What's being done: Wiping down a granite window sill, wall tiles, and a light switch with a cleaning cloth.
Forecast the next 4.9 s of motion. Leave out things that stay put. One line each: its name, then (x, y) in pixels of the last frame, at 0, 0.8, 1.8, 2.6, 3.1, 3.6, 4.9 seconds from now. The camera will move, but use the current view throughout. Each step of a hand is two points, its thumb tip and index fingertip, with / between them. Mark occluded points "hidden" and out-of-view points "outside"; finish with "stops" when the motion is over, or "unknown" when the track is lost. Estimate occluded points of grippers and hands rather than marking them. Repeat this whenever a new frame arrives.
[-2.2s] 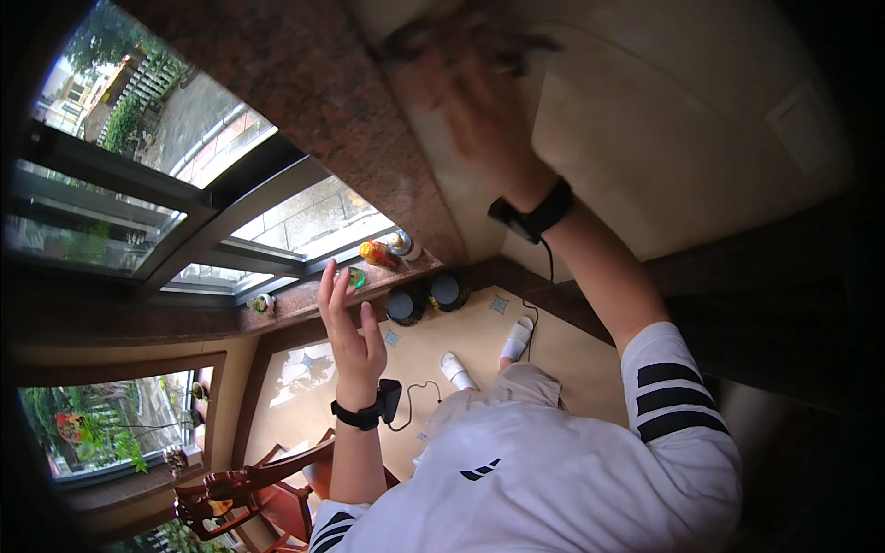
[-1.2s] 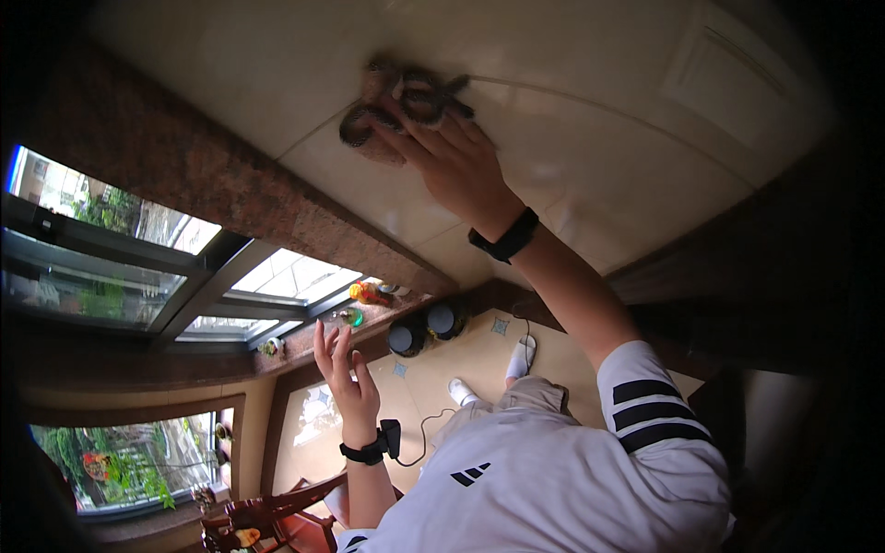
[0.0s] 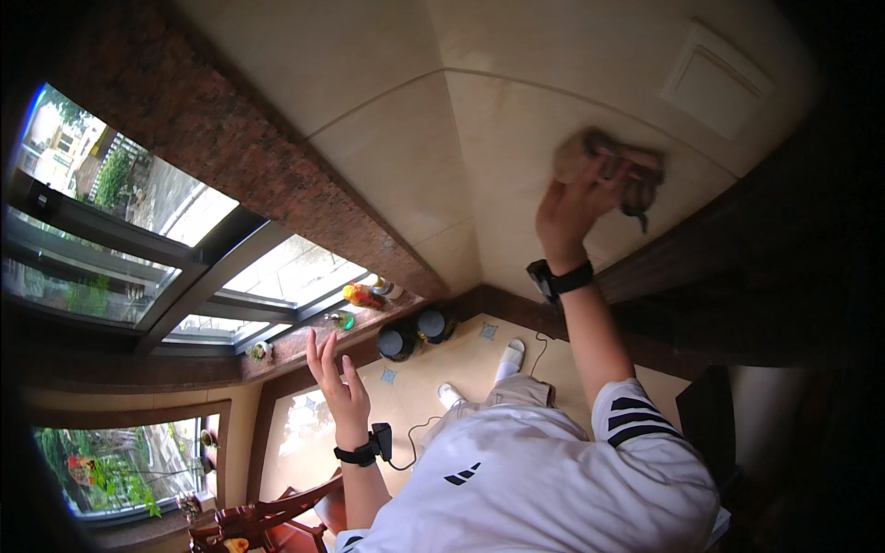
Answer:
pinkish-brown cleaning cloth: (611, 169) (415, 171) (652, 213) (641, 206) (605, 184) (473, 137) (548, 341)
left hand: (345, 356)/(336, 332) (332, 383)/(323, 358) unknown
right hand: (566, 174)/(605, 148) (401, 216)/(391, 182) (620, 232)/(644, 195) (592, 211)/(638, 187) (552, 196)/(596, 163) (431, 186)/(438, 141) (566, 329)/(566, 308)

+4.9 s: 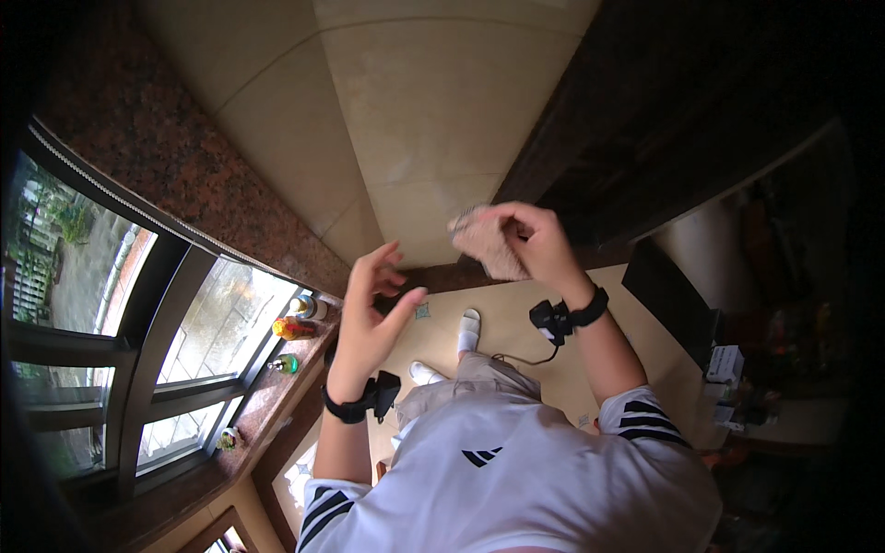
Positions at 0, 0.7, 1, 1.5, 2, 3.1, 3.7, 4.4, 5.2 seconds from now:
pinkish-brown cleaning cloth: (487, 243) (444, 300) (436, 320) (433, 329) (438, 335) (480, 253) (482, 183) (396, 174) (339, 191)
left hand: (421, 293)/(398, 245) (468, 323)/(416, 254) (395, 326)/(405, 312) (390, 313)/(401, 311) (436, 318)/(435, 329) (439, 259)/(423, 230) (304, 328)/(282, 314) (306, 356)/(295, 350) (277, 424)/(274, 418)
right hand: (496, 225)/(486, 206) (468, 280)/(468, 270) (469, 287)/(466, 274) (460, 309)/(443, 271) (462, 342)/(447, 286) (481, 254)/(462, 237) (498, 162)/(482, 159) (403, 145)/(395, 147) (324, 171)/(321, 168)

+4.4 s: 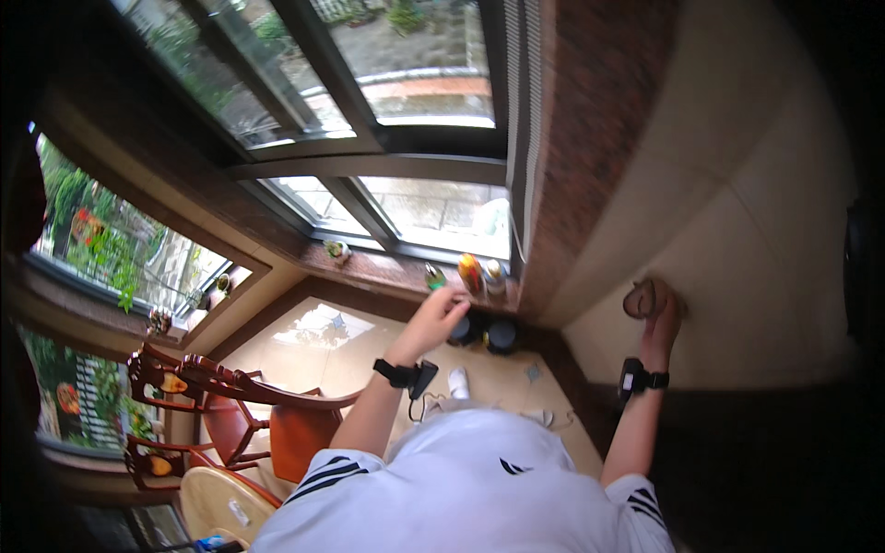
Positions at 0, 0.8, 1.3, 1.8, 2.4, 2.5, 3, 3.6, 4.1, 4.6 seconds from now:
pinkish-brown cleaning cloth: (647, 299) (615, 265) (612, 278) (631, 285) (535, 212) (504, 200) (377, 181) (295, 169) (242, 171) (158, 152)
left hand: (467, 304)/(466, 292) (387, 296)/(391, 291) (396, 285)/(403, 283) (384, 252)/(391, 247) (297, 222)/(305, 217) (292, 226)/(300, 221) (279, 237)/(287, 231) (274, 222)/(274, 202) (224, 205)/(223, 196) (144, 189)/(144, 185)
right hand: (672, 290)/(667, 284) (623, 243)/(624, 237) (620, 263)/(633, 255) (631, 269)/(639, 261) (540, 211)/(554, 203) (509, 195)/(524, 184) (377, 182)/(380, 175) (287, 192)/(283, 178) (244, 193)/(242, 163) (165, 172)/(165, 133)

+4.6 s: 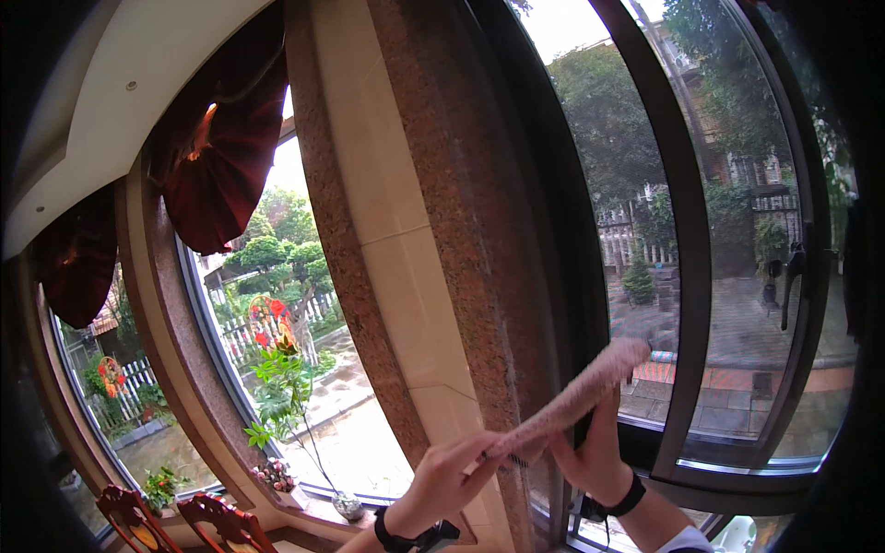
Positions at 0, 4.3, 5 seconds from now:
pinkish-brown cleaning cloth: (574, 402) (432, 62) (517, 273)
left hand: (506, 449)/(507, 440) (431, 142)/(425, 111) (472, 177)/(458, 128)
right hand: (550, 438)/(598, 374) (488, 60)/(468, 48) (500, 287)/(493, 251)

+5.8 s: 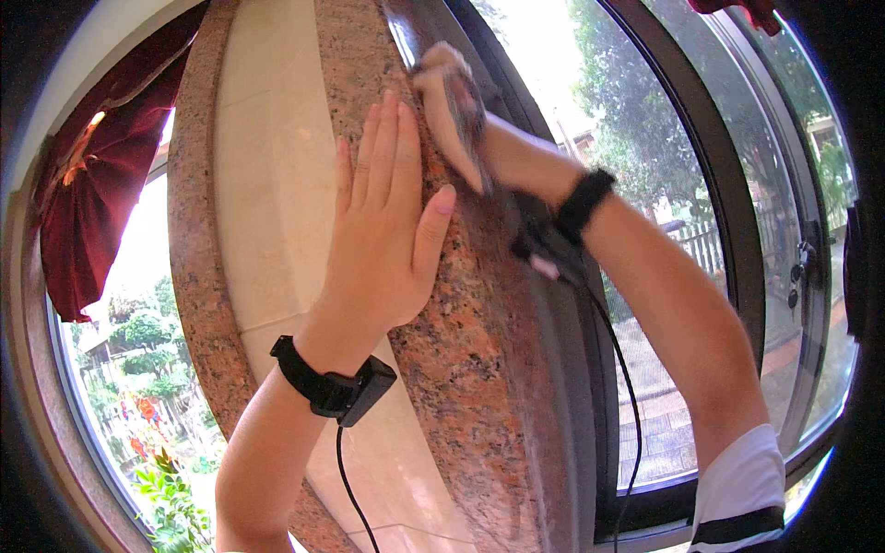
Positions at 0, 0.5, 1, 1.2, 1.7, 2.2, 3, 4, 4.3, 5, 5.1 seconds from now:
pinkish-brown cleaning cloth: (451, 113) (449, 146) (453, 153) (497, 249) (400, 85) (390, 78) (514, 435) (451, 268) (417, 184) outside outside
left hand: (438, 195)/(399, 110) (447, 205)/(405, 118) (465, 220)/(387, 110) (501, 244)/(441, 114) (428, 200)/(425, 125) (387, 146)/(361, 94) (535, 525)/(511, 480) (374, 94)/(376, 47) (426, 266)/(415, 148) outside outside
right hand: (443, 138)/(425, 111) (451, 165)/(414, 120) (428, 174)/(414, 119) (457, 287)/(454, 173) (391, 107)/(373, 42) (377, 68)/(351, 53) (508, 472)/(502, 399) (364, 29)/(350, 36) (421, 140)/(442, 99) outside/(550, 525) outside/(550, 532)

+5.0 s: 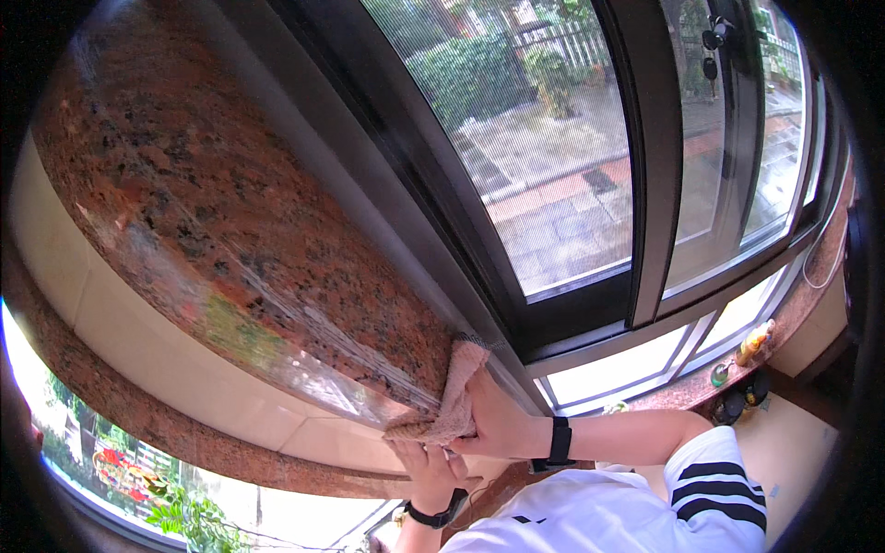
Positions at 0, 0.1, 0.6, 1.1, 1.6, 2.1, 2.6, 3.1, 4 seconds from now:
pinkish-brown cleaning cloth: (448, 404) (459, 408) (338, 316) (313, 324) (497, 432) (478, 415) (342, 331) (494, 433) (486, 416)
left hand: (459, 448)/(425, 420) (468, 446)/(429, 422) (377, 420)/(301, 365) (399, 442)/(297, 372) (504, 461)/(484, 433) (503, 453)/(448, 417) (397, 418)/(313, 372) (491, 448)/(472, 423) (506, 446)/(450, 415)
right hand: (445, 438)/(455, 361) (453, 442)/(461, 368) (348, 388)/(357, 263) (340, 400)/(348, 253) (483, 452)/(482, 386) (464, 443)/(462, 376) (355, 406)/(376, 260) (472, 453)/(470, 385) (472, 436)/(460, 393)

